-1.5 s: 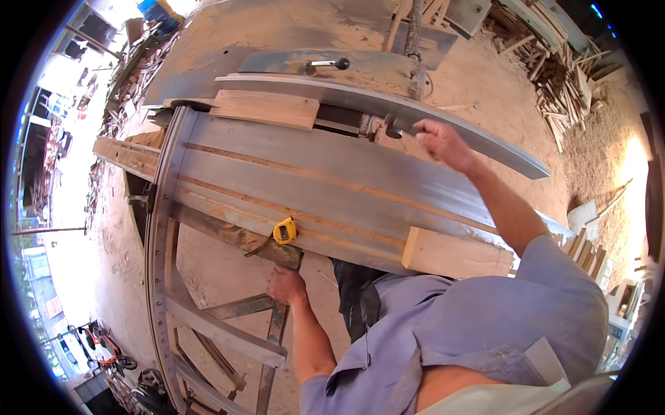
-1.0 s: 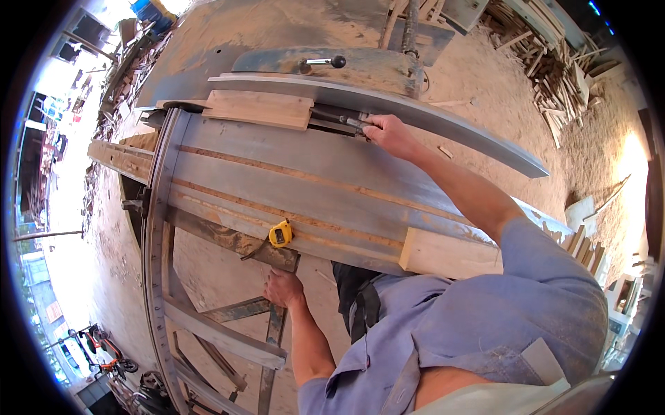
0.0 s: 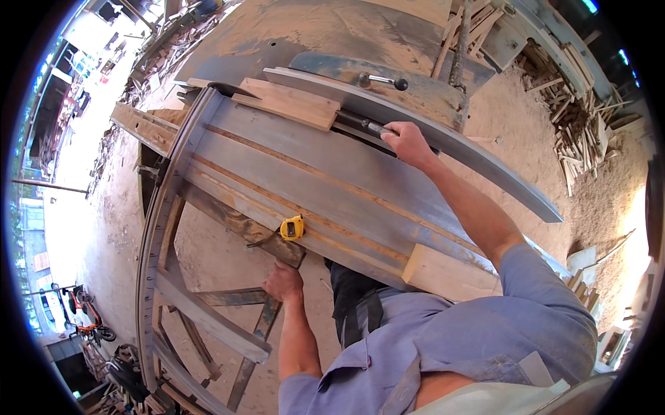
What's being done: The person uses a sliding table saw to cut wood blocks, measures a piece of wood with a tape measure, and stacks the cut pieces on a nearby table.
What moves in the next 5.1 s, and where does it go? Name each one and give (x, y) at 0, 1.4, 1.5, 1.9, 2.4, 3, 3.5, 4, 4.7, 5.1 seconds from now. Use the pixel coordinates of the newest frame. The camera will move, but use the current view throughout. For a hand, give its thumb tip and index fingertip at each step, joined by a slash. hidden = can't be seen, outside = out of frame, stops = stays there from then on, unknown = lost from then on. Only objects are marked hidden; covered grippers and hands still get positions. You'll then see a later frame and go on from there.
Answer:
dark-handled metal push tool: (368, 124) (370, 121) (371, 120) (375, 124) (476, 111) (486, 139) hidden hidden (515, 173) (515, 173)
plain pale wood block: (290, 104) (294, 114) (295, 116) (307, 118) (335, 125) stops
thin wood offcut strip: hidden (279, 112) (279, 112) (284, 111) (282, 109) (282, 109) (282, 109) (282, 109) (280, 114) (234, 54)
thin wood scrap strip: (211, 84) (211, 84) (211, 84) (211, 84) (211, 84) (211, 84) (211, 84) (211, 84) (271, 103) (211, 64)
thick wood block with dark knot: (452, 275) (452, 275) (452, 275) (452, 275) (452, 275) (452, 275) (449, 270) (441, 256) (432, 253) (432, 254)
metal sliding saw table: (317, 199) (324, 196) (324, 195) (328, 196) (351, 199) (345, 195) (343, 202) (340, 194) stops
left hand: (278, 261)/(281, 270) (276, 255)/(279, 264) (276, 255)/(278, 264) (273, 252)/(275, 260) (274, 250)/(275, 254) (277, 248)/(277, 255) (273, 248)/(274, 256) (248, 234)/(246, 230) (251, 113)/(264, 98) (220, 73)/(215, 58)
right hand: (384, 135)/(385, 138) (382, 128)/(384, 131) (383, 127)/(384, 131) (383, 132)/(385, 133) (496, 128)/(489, 118) (505, 157)/(493, 143) (474, 243)/(476, 232) (472, 245)/(471, 237) (464, 244)/(462, 239) (463, 245)/(462, 242)

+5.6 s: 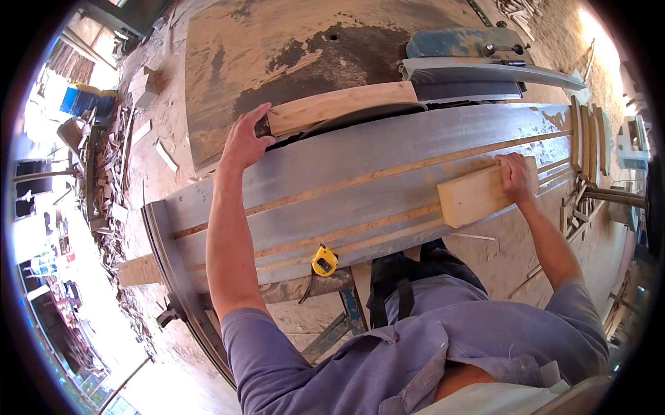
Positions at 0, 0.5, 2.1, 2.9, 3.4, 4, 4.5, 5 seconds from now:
plain pale wood block: (343, 103) (269, 120) (579, 225) (605, 147) stops
thick wood block with dark knot: (485, 191) (486, 191) (539, 214) (515, 194) (525, 195) (480, 169) (462, 163) (463, 165)
metal sliding saw table: (362, 193) (362, 193) (446, 123) (429, 165) (437, 167) (467, 204) (450, 197) (436, 193)
left hand: (270, 139)/(267, 105) (211, 171)/(198, 142) (324, 299)/(302, 287) (358, 294)/(332, 296) (368, 292)/(338, 297) (433, 260)/(409, 268) (469, 209)/(456, 196) (481, 205)/(467, 190)
right hand: (504, 162)/(499, 160) (504, 161)/(500, 159) (541, 262)/(550, 220) (536, 195)/(541, 168) (538, 198)/(542, 168) (500, 182)/(501, 148) (490, 179)/(490, 147) (495, 179)/(494, 145)

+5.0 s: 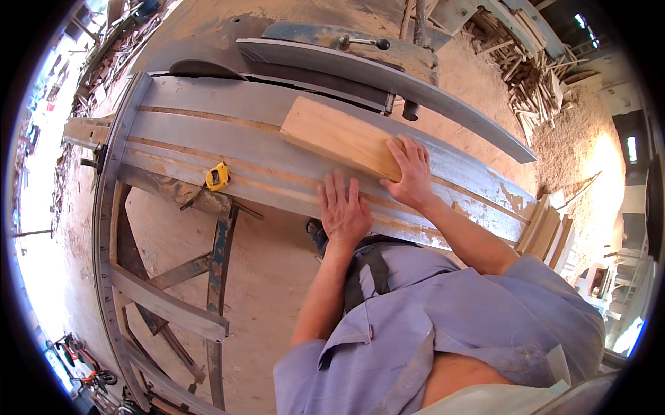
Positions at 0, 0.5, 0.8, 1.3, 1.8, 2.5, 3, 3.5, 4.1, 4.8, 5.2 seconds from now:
thick wood block with dark knot: (345, 139) (342, 157) (353, 157) (363, 149) (358, 132) (358, 132) (368, 136) stops
metal sliding saw table: (317, 161) (313, 162) (326, 166) (340, 167) (326, 167) (326, 167) (352, 156) stops
long metal rip fence: (395, 81) (395, 81) (395, 81) (395, 81) (395, 81) (395, 81) (395, 81) (387, 96) (382, 101) (376, 96) (377, 102)
left hand: (362, 201)/(352, 179) (356, 199)/(338, 177) (351, 200)/(335, 178) (352, 201)/(337, 178) (352, 202)/(339, 183) (354, 202)/(343, 183) (339, 184)/(321, 163) (361, 79)/(367, 57) (350, 80)/(358, 62) (359, 72)/(361, 62) (347, 78)/(351, 67)
right hand: (386, 182)/(390, 142) (385, 181)/(372, 158) (389, 162)/(368, 168) (403, 159)/(387, 157) (393, 148)/(390, 120) (394, 174)/(385, 137) (486, 117)/(487, 110) (493, 129)/(491, 135) (493, 128)/(492, 133) (489, 135)/(488, 142) (495, 132)/(493, 136)

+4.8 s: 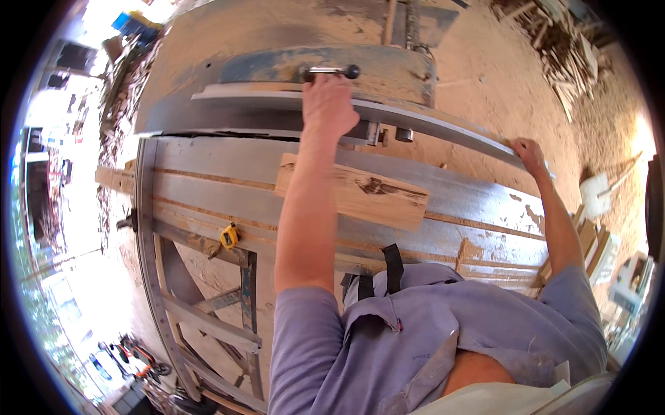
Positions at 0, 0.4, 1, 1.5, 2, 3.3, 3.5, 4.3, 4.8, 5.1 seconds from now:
plain pale wood block: (582, 241) (582, 241) (582, 241) (582, 241) (582, 241) (580, 254) (584, 230) (328, 147) (308, 148) (314, 169)
thick wood block with dark knot: (353, 193) (353, 193) (353, 193) (353, 193) (353, 193) (372, 182) (372, 207) (387, 240) stops
long metal rip fence: (379, 110) (382, 117) (376, 116) (374, 122) (378, 134) (388, 102) stops
left hand: (341, 107)/(343, 91) (330, 115)/(334, 99) (340, 117)/(343, 104) (339, 121)/(344, 105) (328, 131)/(331, 115) (383, 169)/(368, 148) (393, 200)/(379, 187) (324, 142)/(308, 132) (323, 164)/(299, 152) (247, 227)/(233, 218)
right hand: (513, 143)/(513, 149) (519, 141)/(517, 144) (520, 151)/(516, 150) (522, 154)/(518, 153) (523, 152)/(520, 156) (568, 275)/(572, 269) (570, 279)/(575, 255) (404, 157)/(391, 158) (382, 147)/(371, 155) (380, 169)/(381, 179)

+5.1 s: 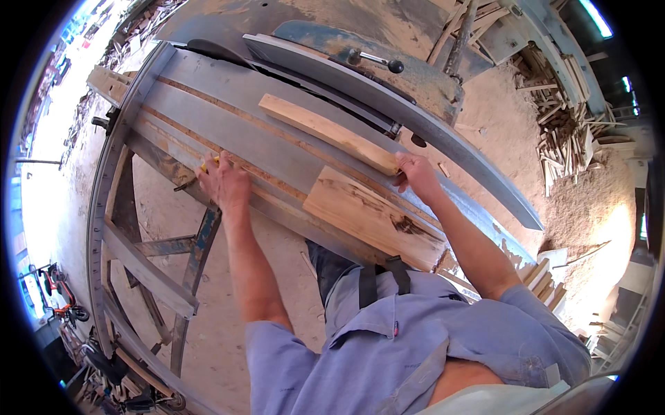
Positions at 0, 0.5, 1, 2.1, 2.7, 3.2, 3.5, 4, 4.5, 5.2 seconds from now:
plain pale wood block: (330, 133) (324, 134) (324, 134) (351, 164) (352, 201) (359, 206) (345, 219) (336, 231) (342, 234) (333, 230)
yellow tape measure: (211, 165) (342, 177) (389, 205) (538, 182) (520, 155) (478, 164) (422, 179) (390, 187) (364, 202) (402, 187)
left hand: (233, 166)/(222, 152) (328, 163)/(315, 147) (372, 193)/(367, 170) (381, 175)/(326, 116) (384, 211)/(342, 151) (369, 195)/(364, 160) (309, 196)/(351, 178) (293, 212)/(338, 199) (328, 192)/(336, 184) (290, 197)/(336, 191)
right hand: (395, 156)/(390, 167) (352, 197)/(345, 159) (384, 216)/(368, 188) (523, 160)/(523, 157) (492, 137)/(494, 131) (459, 153)/(456, 146) (404, 174)/(399, 169) (375, 181)/(372, 176) (357, 200)/(354, 196) (389, 182)/(386, 179)

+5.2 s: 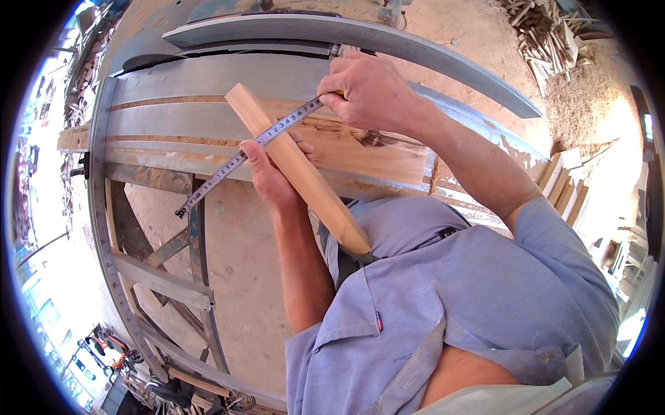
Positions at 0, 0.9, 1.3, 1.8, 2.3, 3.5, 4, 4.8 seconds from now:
plain pale wood block: (297, 169) (295, 165) (295, 166) (296, 167) (296, 168) (266, 38) (237, 42) (221, 43)
yellow tape measure: (339, 94) (309, 103) (308, 104) (308, 105) (307, 105) hidden hidden (459, 144)
long metal rip fence: (355, 33) (355, 33) (355, 33) (355, 33) (355, 33) (355, 33) (355, 33) (341, 44)
left hand: (237, 150)/(284, 128) (227, 156)/(280, 127) (228, 158)/(278, 128) (227, 160)/(278, 128) (235, 153)/(280, 128) (286, 38)/(258, 51) (257, 38)/(227, 53) (262, 49)/(266, 16)
right hand: (330, 97)/(328, 96) (300, 105)/(300, 102) (300, 105)/(299, 104) (300, 107)/(299, 105) (301, 109)/(298, 105) (337, 71)/(341, 51) (301, 66)/(304, 47) (463, 81)/(462, 60)

